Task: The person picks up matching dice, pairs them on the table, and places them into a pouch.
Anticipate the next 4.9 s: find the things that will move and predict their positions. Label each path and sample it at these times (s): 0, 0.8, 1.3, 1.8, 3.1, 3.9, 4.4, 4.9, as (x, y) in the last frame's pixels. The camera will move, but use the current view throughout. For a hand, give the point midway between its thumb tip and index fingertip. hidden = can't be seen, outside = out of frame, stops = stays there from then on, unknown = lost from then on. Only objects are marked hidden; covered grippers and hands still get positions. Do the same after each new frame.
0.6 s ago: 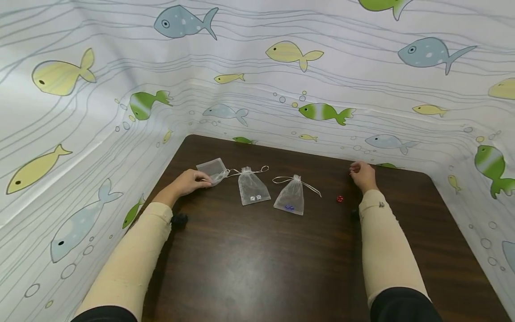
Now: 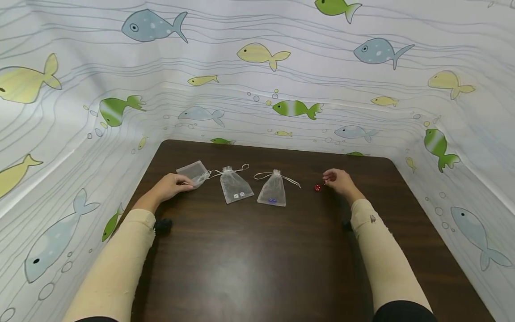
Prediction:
right hand: (322, 180) (317, 186) (314, 185) (310, 185) (307, 185) (300, 180) (291, 177) (279, 175)

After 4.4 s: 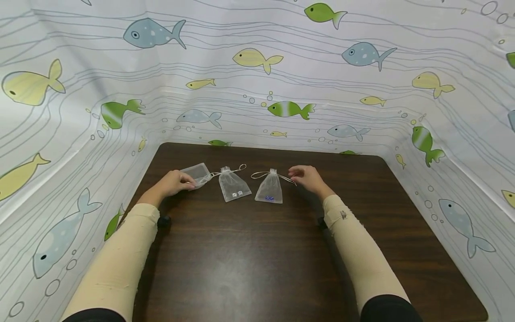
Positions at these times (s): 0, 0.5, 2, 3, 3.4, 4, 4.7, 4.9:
right hand: (287, 176) (276, 174) (203, 171) (207, 167) (242, 164) (290, 170) (308, 182) (308, 182)

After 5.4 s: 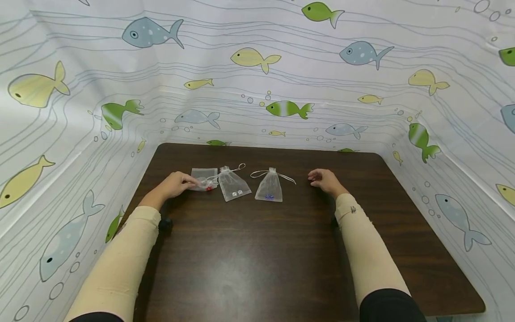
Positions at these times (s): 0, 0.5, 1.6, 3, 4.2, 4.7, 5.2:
left hand: (191, 185) (191, 185) (192, 186) (195, 184) (199, 183) (196, 173) (190, 157)
right hand: (307, 181) (304, 176) (284, 168) (238, 162) (201, 166) (202, 170) (200, 158)

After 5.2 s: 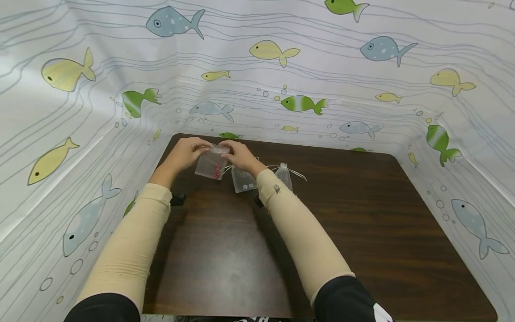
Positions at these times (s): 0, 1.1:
red die: (216, 174) (215, 186)
red die: (217, 168) (219, 187)
left hand: (205, 148) (193, 154)
right hand: (214, 150) (225, 157)

